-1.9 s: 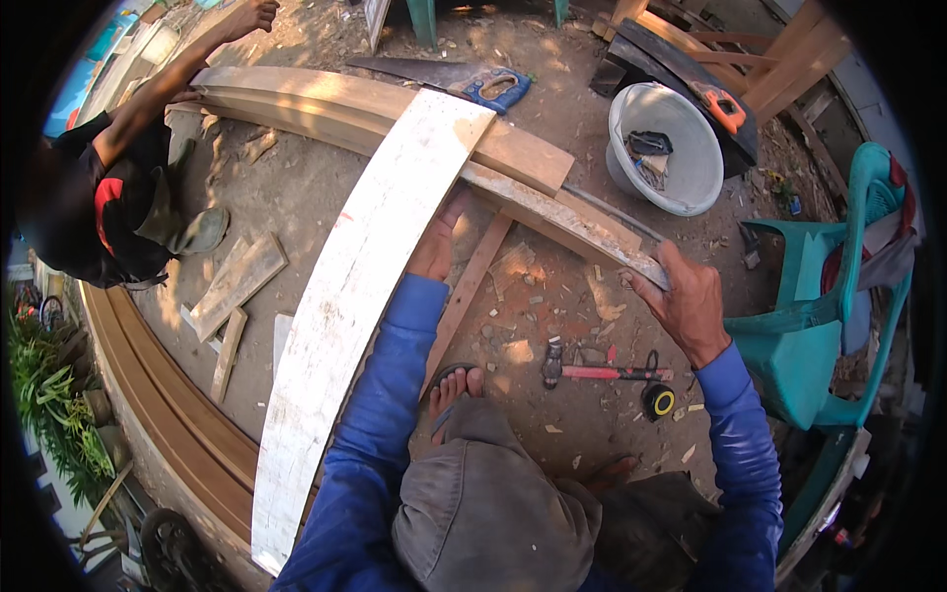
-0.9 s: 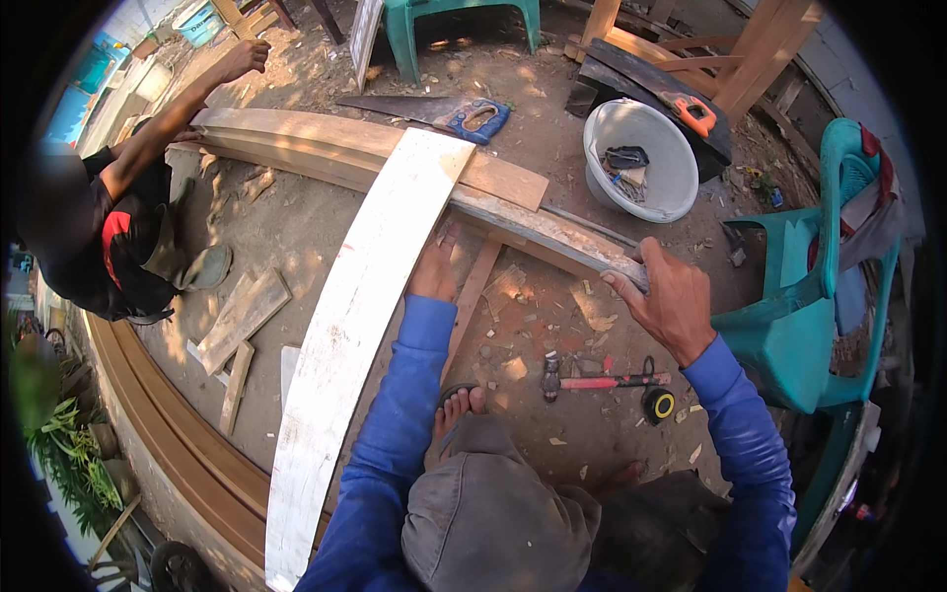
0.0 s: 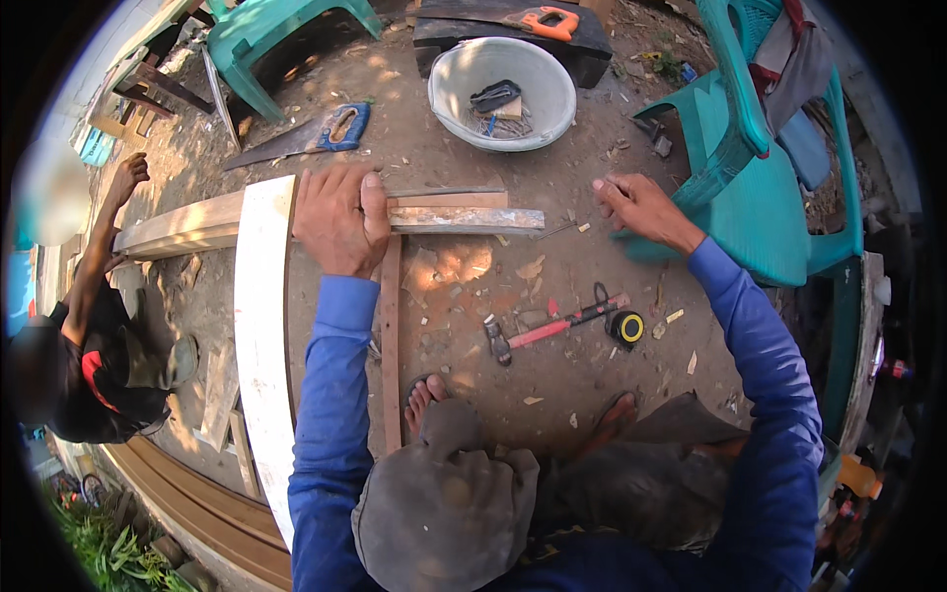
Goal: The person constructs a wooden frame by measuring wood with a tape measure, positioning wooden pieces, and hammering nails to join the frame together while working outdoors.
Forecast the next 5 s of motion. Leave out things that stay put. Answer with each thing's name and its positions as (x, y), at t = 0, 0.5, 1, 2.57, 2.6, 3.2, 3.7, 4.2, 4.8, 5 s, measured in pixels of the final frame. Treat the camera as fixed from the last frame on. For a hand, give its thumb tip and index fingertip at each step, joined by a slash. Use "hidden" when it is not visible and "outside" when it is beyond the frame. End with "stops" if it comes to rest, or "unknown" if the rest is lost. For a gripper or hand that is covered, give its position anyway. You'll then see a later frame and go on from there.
weathered paint-stained wooden strip: (451, 221) (439, 231) (426, 219) (431, 211) (429, 211) (400, 199) (384, 210) (406, 218) stops
red-handled hammer: (542, 332) (536, 336) (533, 296) (565, 303) (565, 301) (396, 317) (360, 295) (549, 346) (544, 322) (542, 322)
left hand: (375, 178)/(372, 168) (369, 179)/(367, 166) (344, 245)/(336, 163) (339, 245)/(352, 165) (339, 244)/(352, 165) (527, 218)/(464, 183) (497, 190)/(451, 194) (353, 246)/(320, 157) (321, 236)/(323, 169) (321, 236)/(327, 166)
right hand: (595, 186)/(601, 203) (546, 325)/(542, 310) (542, 313)/(555, 298) (575, 307)/(552, 326) (576, 306)/(552, 324) (429, 319)/(422, 301) (384, 313)/(383, 295) (562, 329)/(539, 349) (559, 303)/(531, 338) (555, 300)/(529, 331)

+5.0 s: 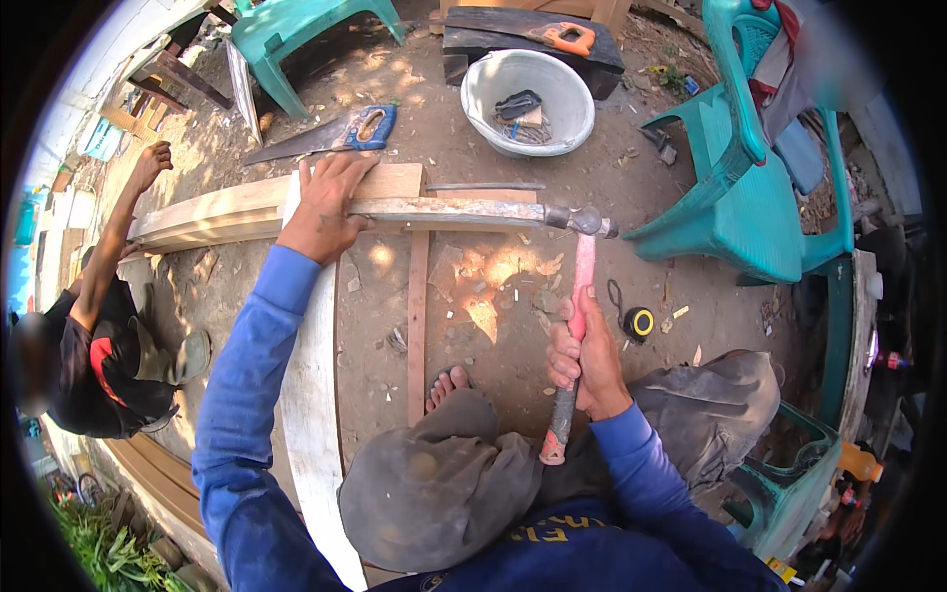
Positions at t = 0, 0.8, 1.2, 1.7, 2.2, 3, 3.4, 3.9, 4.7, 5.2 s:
red-handled hammer: (580, 303) (539, 340) stops
black and yellow tape measure: (638, 323) (635, 322) (633, 321) (515, 370) (528, 330) (544, 347) (549, 353) (695, 226) (692, 208) (686, 216)
left hand: (363, 224)/(376, 157) (357, 225)/(370, 166) (367, 226)/(381, 159) (514, 347)/(505, 302) (500, 320)/(501, 327) (533, 335)/(534, 324) (524, 360)/(519, 341) (417, 191)/(421, 182) (416, 194)/(418, 183) (413, 199)/(413, 187)
right hand: (588, 286)/(565, 314) (544, 212)/(568, 171) (619, 322)/(644, 301) (531, 305)/(495, 333) (542, 307)/(546, 289) (522, 363)/(542, 308) (525, 371)/(533, 326) (680, 227)/(682, 222) (680, 218)/(681, 206) (676, 232)/(678, 221)

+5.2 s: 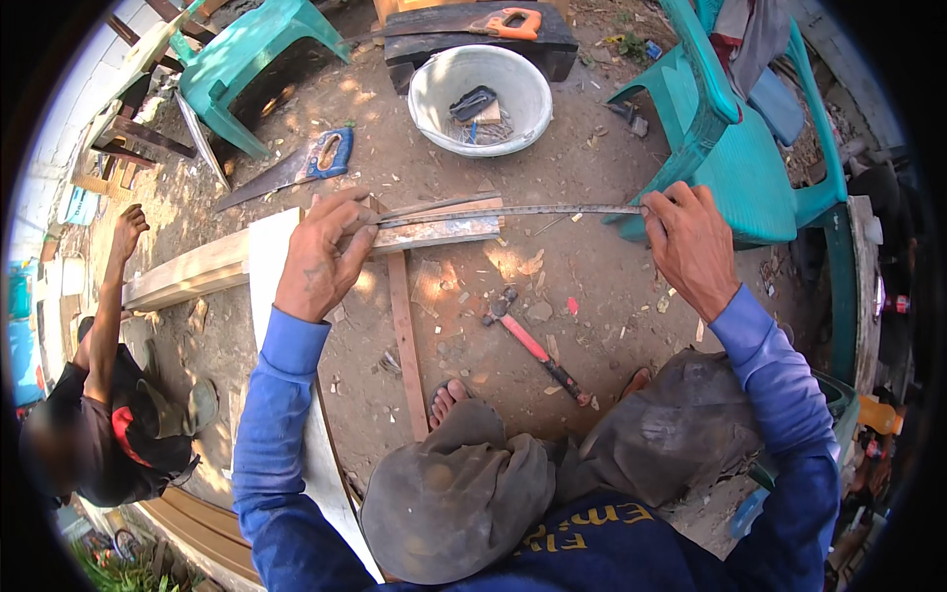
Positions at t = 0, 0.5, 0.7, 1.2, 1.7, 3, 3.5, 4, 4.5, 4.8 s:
black and yellow tape measure: (653, 212) (666, 197) (629, 213) (642, 329) (444, 328) (621, 276) (631, 252) (645, 250) (666, 259) (656, 255)
left hand: (369, 232)/(367, 220) (354, 228)/(349, 183) (320, 258)/(321, 232) (283, 397)/(296, 399) (270, 330)/(284, 331) (200, 330)/(220, 324) (268, 337)/(287, 321) (270, 339)/(288, 328) (276, 343)/(294, 331) (279, 341)/(293, 327)
right hand: (652, 217)/(654, 205) (659, 194)/(657, 188) (614, 208)/(611, 205) (631, 334)/(637, 331) (435, 333)/(447, 325) (608, 283)/(619, 272) (618, 258)/(636, 250) (637, 258)/(648, 247) (657, 261)/(662, 256) (648, 259)/(657, 257)

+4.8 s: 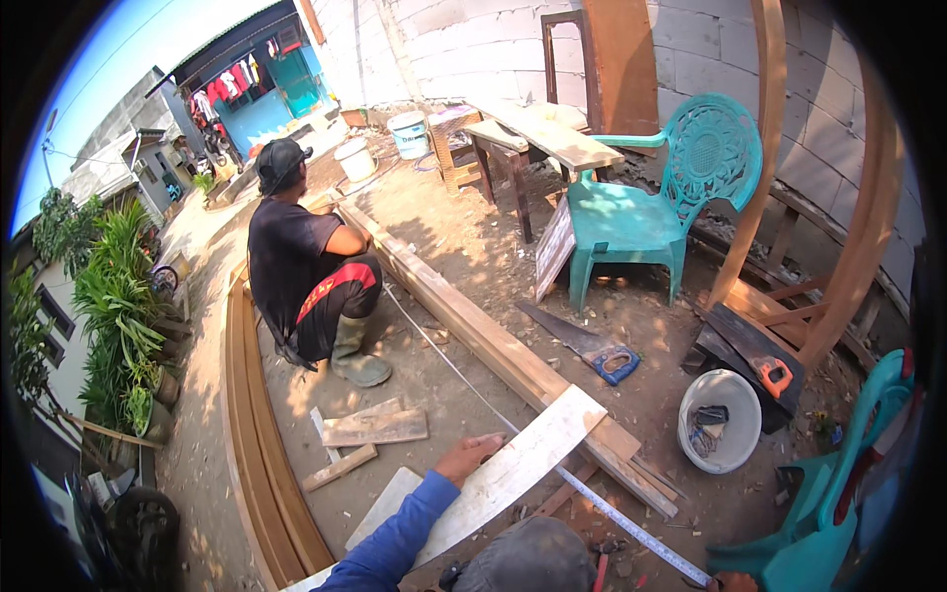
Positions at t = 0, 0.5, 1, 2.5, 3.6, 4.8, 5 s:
black and yellow tape measure: (715, 585) (705, 585) (696, 586) (723, 558) (639, 590) outside outside
left hand: (498, 440)/(506, 439) (502, 441)/(510, 438) (505, 443)/(513, 439) (504, 382)/(510, 383) (440, 417)/(441, 419) (578, 451)/(618, 401) (580, 453)/(608, 410)
right hand: (709, 584)/(714, 587) (699, 584)/(701, 585) (695, 573)/(704, 572) (717, 566)/(723, 559) (632, 590)/(632, 587) outside outside

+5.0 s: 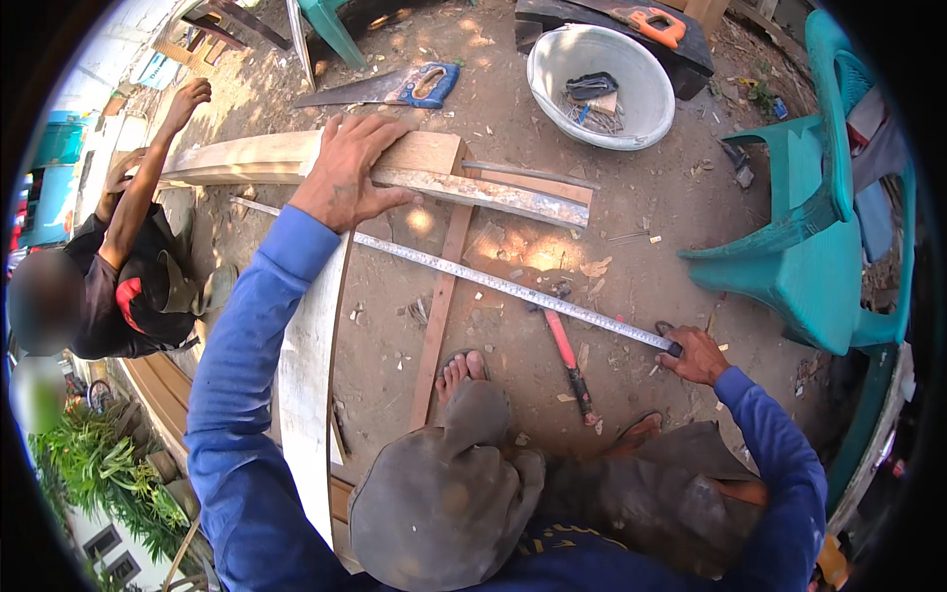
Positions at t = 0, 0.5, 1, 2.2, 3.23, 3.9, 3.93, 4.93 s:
red-handled hammer: (565, 351) (565, 351) (565, 351) (565, 351) (565, 351) (565, 351) (565, 351) (610, 360)
black and yellow tape measure: (675, 349) (671, 356) (669, 326) stops
small metal nail: hidden hidden hidden hidden hidden (524, 333) (525, 335) (424, 206)
small black plastic bag: (592, 86) (592, 86) (592, 86) (630, 111) stops
left hand: (407, 201)/(403, 125) (406, 192)/(407, 116) (411, 200)/(401, 123) (414, 212)/(410, 138) (407, 201)/(404, 124) (514, 329)/(518, 329) (515, 333)/(518, 333) (440, 192)/(459, 193)
right hand: (663, 360)/(671, 339) (657, 376)/(670, 340) (641, 336)/(666, 292) (571, 101)/(586, 97) (616, 246)/(611, 233) (530, 323)/(530, 320) (530, 326)/(529, 323) (604, 389)/(626, 371)

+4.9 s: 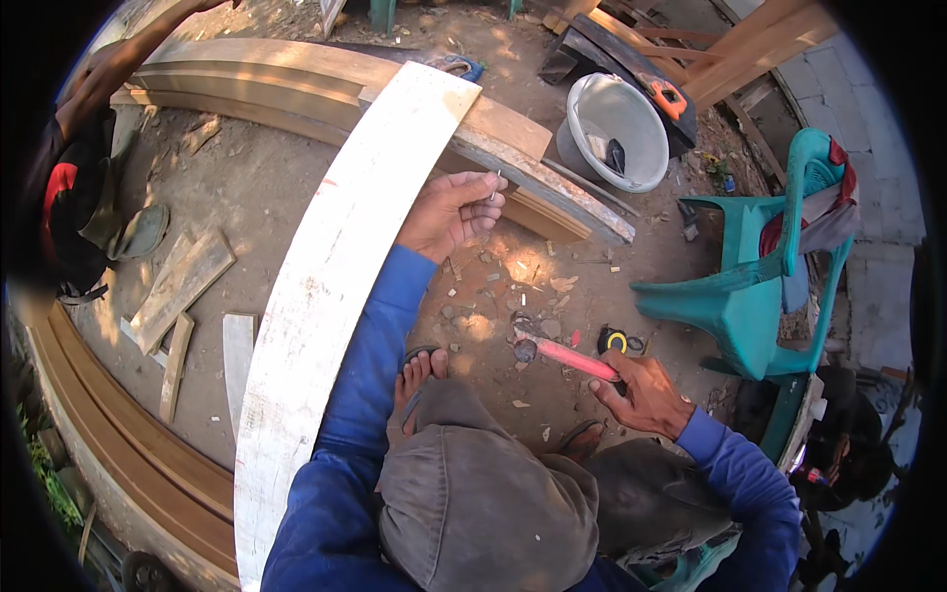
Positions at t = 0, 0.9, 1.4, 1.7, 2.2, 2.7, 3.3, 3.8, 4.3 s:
red-handled hammer: (589, 366) (581, 273) (572, 311) (587, 311) (594, 319) (580, 321) (570, 282) (547, 338) (580, 246)
left hand: (486, 177)/(496, 184) (493, 164)/(498, 166) (493, 165)/(501, 170) (482, 171)/(497, 180) (450, 154)/(465, 40) (456, 149)/(491, 97) (461, 146)/(495, 100) stops
right hand: (594, 388)/(608, 374) (586, 287)/(632, 270) (581, 308)/(627, 286) (589, 320)/(634, 302) (585, 330)/(612, 307) (582, 315)/(626, 293) (562, 312)/(606, 302) (558, 343)/(600, 331) (565, 312)/(609, 298)

